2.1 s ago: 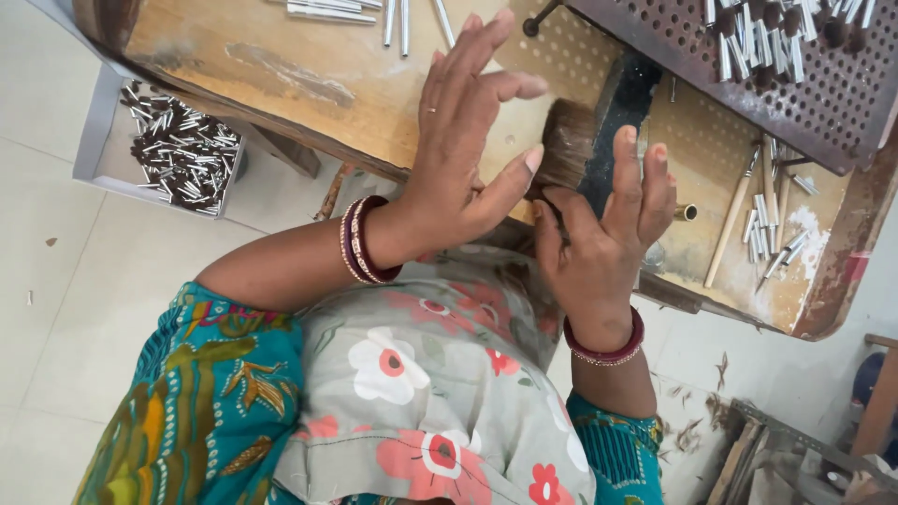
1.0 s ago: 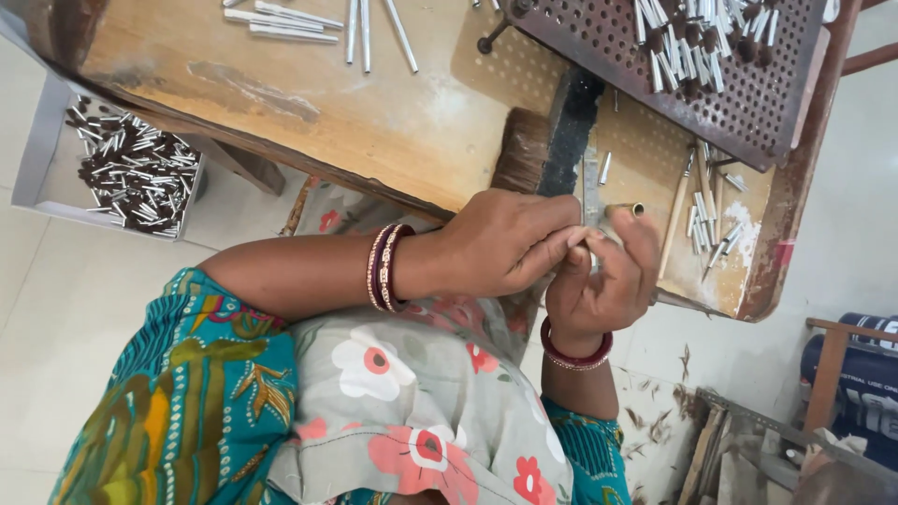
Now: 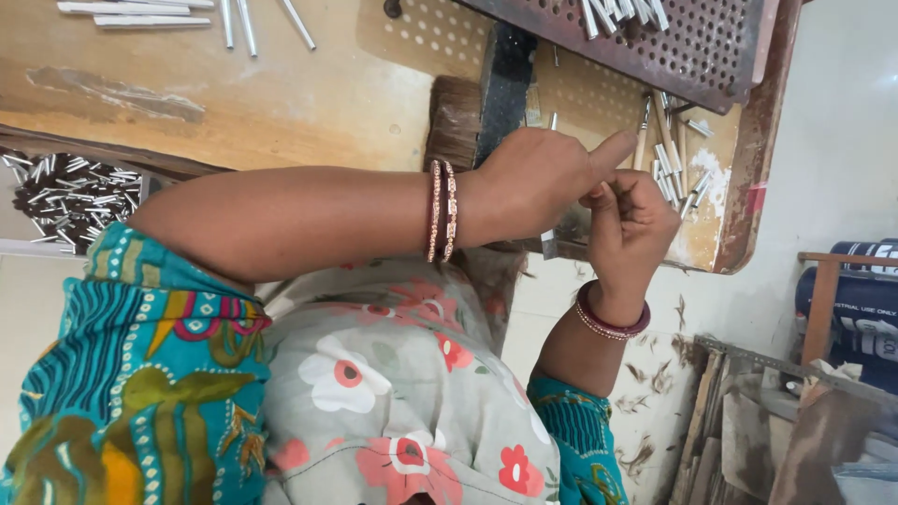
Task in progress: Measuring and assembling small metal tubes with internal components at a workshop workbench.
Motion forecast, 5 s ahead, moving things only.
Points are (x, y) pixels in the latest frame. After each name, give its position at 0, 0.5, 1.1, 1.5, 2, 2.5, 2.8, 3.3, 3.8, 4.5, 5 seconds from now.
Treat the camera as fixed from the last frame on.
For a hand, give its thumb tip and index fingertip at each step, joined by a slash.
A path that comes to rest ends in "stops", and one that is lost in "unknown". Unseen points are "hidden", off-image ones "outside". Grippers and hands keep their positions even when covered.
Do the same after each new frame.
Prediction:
small tuft of brown bristles: (600, 187) (590, 185) (587, 174) (594, 175) (592, 178) (597, 180) (594, 169) (590, 175) hidden hidden hidden
left hand: (578, 189)/(621, 132) (554, 191)/(622, 103) (447, 113)/(423, 122) (436, 116)/(417, 123) (434, 112)/(416, 121) (437, 114)/(420, 115) (436, 115)/(419, 116) (448, 129)/(437, 126) (575, 218)/(565, 217) (548, 218)/(535, 221) (523, 207)/(516, 192)
right hand: (604, 177)/(602, 182) (536, 243)/(604, 171) (562, 181)/(584, 175) (563, 177)/(583, 175) (569, 176)/(594, 170) (560, 172)/(586, 175) (557, 169)/(580, 176) (584, 167)/(594, 172) (620, 235)/(603, 226) (540, 260)/(586, 192) (546, 209)/(545, 207)

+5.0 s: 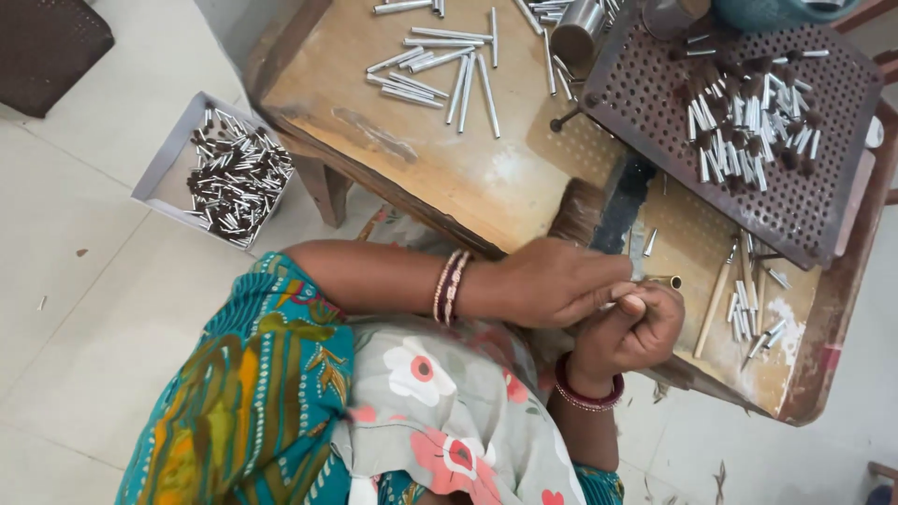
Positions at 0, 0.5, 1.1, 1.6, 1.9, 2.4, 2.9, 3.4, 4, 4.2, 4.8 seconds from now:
small tuft of brown bristles: hidden hidden hidden hidden (646, 308) (639, 317) (635, 321) (639, 314) (611, 259) (601, 239) (578, 194)
silver ferrule tube: hidden hidden hidden (542, 114) (632, 297) (623, 307) (617, 307) (616, 303) (652, 327) (616, 273) (586, 212)
thin wooden stick with metal tip: (716, 299) (716, 299) (716, 299) (716, 299) (716, 299) (716, 299) (716, 299) (716, 299) (716, 299) (716, 299) (713, 274)
left hand: (613, 286)/(609, 273) (456, 21)/(461, 15) (464, 63)/(480, 50) (514, 122)/(523, 105) (607, 294)/(628, 279) (595, 298)/(623, 288) (597, 301)/(621, 291) (602, 301)/(614, 289) (559, 226)/(574, 219) (594, 261)/(608, 257) (584, 215)/(577, 217)
right hand: (635, 293)/(629, 293) (703, 322)/(699, 315) (700, 328)/(697, 323) (686, 325)/(683, 319) (668, 329)/(657, 311) (657, 329)/(647, 311) (623, 310)/(644, 307) (616, 381)/(681, 316) (665, 344)/(668, 333) (628, 297)/(641, 295) (706, 298)/(716, 304)

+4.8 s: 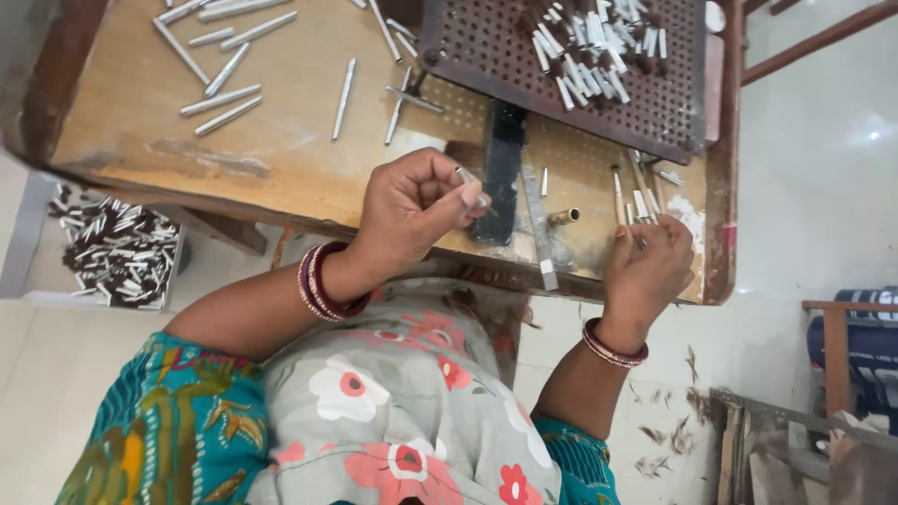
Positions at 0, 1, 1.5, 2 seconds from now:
small tuft of brown bristles: (459, 170) (483, 186) (524, 251) hidden
silver ferrule tube: (471, 187) (498, 214) (528, 265) (523, 280)
thin wooden stick with metal tip: (620, 208) (523, 258) (603, 203) (603, 203)
left hand: (470, 189)/(466, 193) (490, 210)/(484, 216) (526, 281)/(514, 265) (510, 251)/(514, 253)
right hand: (624, 230)/(633, 234) (538, 271)/(550, 267) (523, 293)/(534, 265) (524, 306)/(533, 288)

